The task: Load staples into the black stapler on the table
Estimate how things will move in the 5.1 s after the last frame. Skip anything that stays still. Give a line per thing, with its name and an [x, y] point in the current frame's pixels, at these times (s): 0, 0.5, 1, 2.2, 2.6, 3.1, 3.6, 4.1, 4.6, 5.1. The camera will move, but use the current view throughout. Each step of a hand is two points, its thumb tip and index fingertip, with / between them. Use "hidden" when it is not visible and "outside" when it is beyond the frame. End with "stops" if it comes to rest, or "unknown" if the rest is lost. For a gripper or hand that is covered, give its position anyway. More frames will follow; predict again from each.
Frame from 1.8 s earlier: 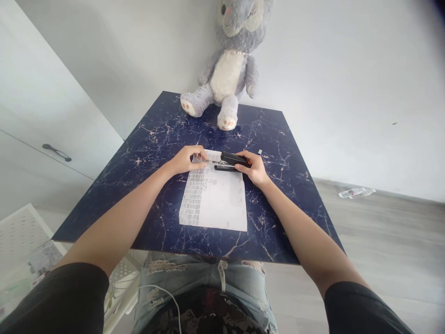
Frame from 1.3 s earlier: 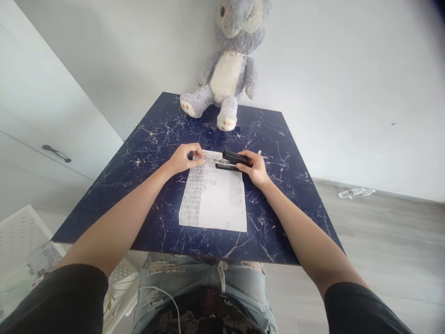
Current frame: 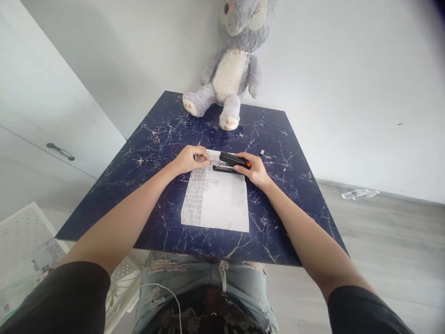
black stapler: [233, 162] [232, 165] [231, 166] [233, 165] [231, 166] [248, 162] [254, 165] [249, 168] [247, 170] [245, 172]
left hand: [211, 163]/[209, 163] [216, 166]/[214, 166] [216, 168]/[214, 168] [217, 172]/[221, 159] [219, 177]/[221, 161] [216, 175]/[216, 163] [223, 181]/[232, 169] [228, 191]/[239, 177] [227, 190]/[240, 180] [228, 191]/[242, 183]
right hand: [233, 167]/[232, 158] [233, 168]/[231, 160] [232, 170]/[228, 160] [232, 167]/[232, 161] [229, 169]/[228, 160] [251, 166]/[246, 157] [256, 169]/[250, 164] [246, 172]/[241, 167] [248, 157]/[243, 167] [246, 157]/[244, 170]

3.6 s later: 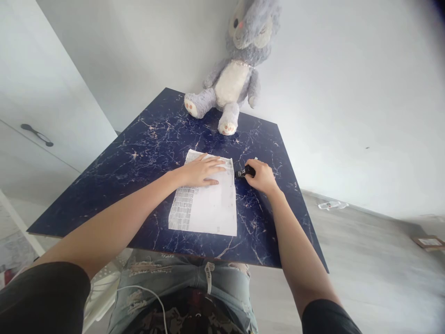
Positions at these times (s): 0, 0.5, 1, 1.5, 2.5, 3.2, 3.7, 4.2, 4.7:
black stapler: [248, 171] [243, 173] [241, 174] [239, 176] [242, 176] [242, 177] hidden hidden hidden
left hand: [218, 183]/[227, 173] [222, 193]/[233, 181] [221, 192]/[234, 184] [222, 194]/[235, 186] stops
right hand: [249, 174]/[244, 169] [240, 176]/[236, 171] [243, 163]/[237, 171] [242, 163]/[238, 174] [242, 164]/[241, 173] [242, 165]/[240, 173] [241, 165]/[241, 174] stops

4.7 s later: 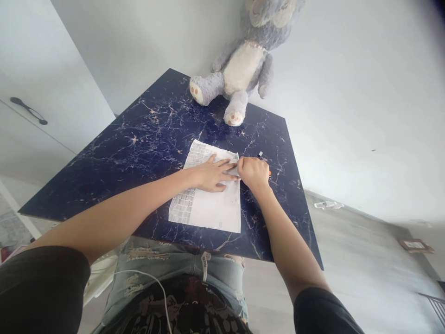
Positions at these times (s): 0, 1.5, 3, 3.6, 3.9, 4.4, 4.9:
black stapler: hidden [258, 171] hidden [247, 169] [251, 167] [255, 168] [224, 167]
left hand: [225, 188]/[238, 180] [225, 189]/[236, 181] [225, 187]/[239, 180] [224, 187]/[238, 174] [225, 187]/[237, 175] [230, 188]/[237, 168] [197, 130]/[200, 138]
right hand: [243, 160]/[244, 167] [240, 162]/[242, 167] [250, 156]/[247, 165] [253, 156]/[250, 166] [252, 153]/[255, 167] [254, 174]/[259, 172] [225, 166]/[229, 167]

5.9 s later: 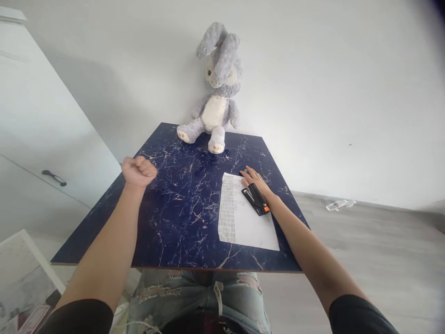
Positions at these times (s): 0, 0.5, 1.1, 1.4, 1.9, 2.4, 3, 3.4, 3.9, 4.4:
black stapler: [256, 199] [256, 199] [256, 199] [178, 187] [218, 194] [242, 175] [228, 180] [214, 187] [211, 189] [214, 185]
white printed paper sheet: [246, 212] [205, 211] [167, 207] [167, 207] [202, 210] [202, 210] [205, 210] stops
left hand: [139, 152]/[137, 165] [64, 167]/[91, 170] [57, 171]/[78, 169] [71, 167]/[88, 168] [166, 159]/[157, 168] [196, 183]/[186, 183] [203, 174]/[199, 179] [198, 166]/[195, 173] [203, 162]/[209, 171] [203, 164]/[208, 170]
right hand: [244, 180]/[241, 172] [205, 175]/[207, 166] [178, 165]/[178, 167] [171, 192]/[177, 186] [215, 195]/[218, 193] [245, 170]/[244, 171] [224, 183]/[227, 173] [216, 191]/[215, 182] [215, 193]/[213, 183] [218, 192]/[217, 186]

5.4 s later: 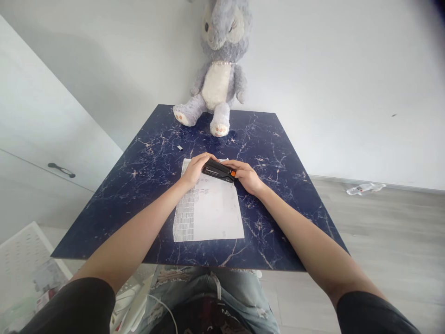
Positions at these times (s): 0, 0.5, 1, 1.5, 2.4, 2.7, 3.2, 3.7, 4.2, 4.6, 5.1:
black stapler: [220, 171] [219, 171] [220, 171] [220, 171] [219, 171] [220, 170] [223, 162] [221, 164] stops
left hand: [210, 157]/[217, 160] [210, 157]/[217, 161] [210, 156]/[217, 161] [208, 153]/[216, 161] [195, 149]/[200, 155] [195, 149]/[200, 154] [192, 142]/[208, 150] [196, 143]/[212, 151] [204, 150]/[214, 154] [212, 157]/[216, 158] [210, 155]/[213, 156]
right hand: [236, 177]/[221, 165] [236, 177]/[222, 165] [235, 177]/[222, 164] [235, 178]/[223, 164] [234, 176]/[223, 164] [221, 180]/[220, 165] [231, 171]/[223, 162] [227, 174]/[217, 172] [225, 179]/[215, 177] stops

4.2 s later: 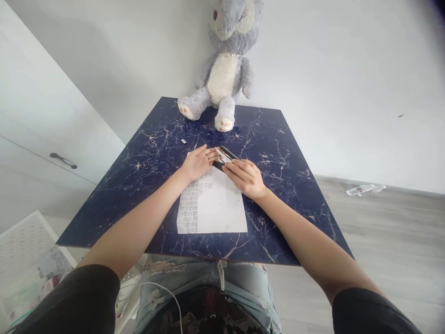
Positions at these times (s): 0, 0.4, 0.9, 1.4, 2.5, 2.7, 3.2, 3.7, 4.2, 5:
black stapler: [227, 160] [227, 161] [227, 161] [227, 161] [228, 167] [225, 168] [224, 169] [223, 169] [222, 169] [221, 165]
long silver staple strip: hidden hidden [215, 154] [215, 152] [196, 152] [198, 156] [203, 159] [209, 163] [211, 167] [212, 169]
left hand: [209, 144]/[219, 148] [217, 151]/[221, 152] [214, 149]/[218, 150] [214, 149]/[219, 151] [195, 138]/[199, 145] [199, 140]/[200, 149] [207, 143]/[202, 157] [215, 156]/[204, 164] [210, 165]/[200, 167] [210, 165]/[202, 169]
right hand: [230, 173]/[220, 171] [230, 173]/[220, 172] [230, 173]/[220, 172] [231, 172]/[221, 170] [232, 170]/[230, 163] [228, 173]/[228, 167] [227, 173]/[229, 167] [221, 177]/[219, 163] [219, 185]/[206, 178] [218, 185]/[207, 173]

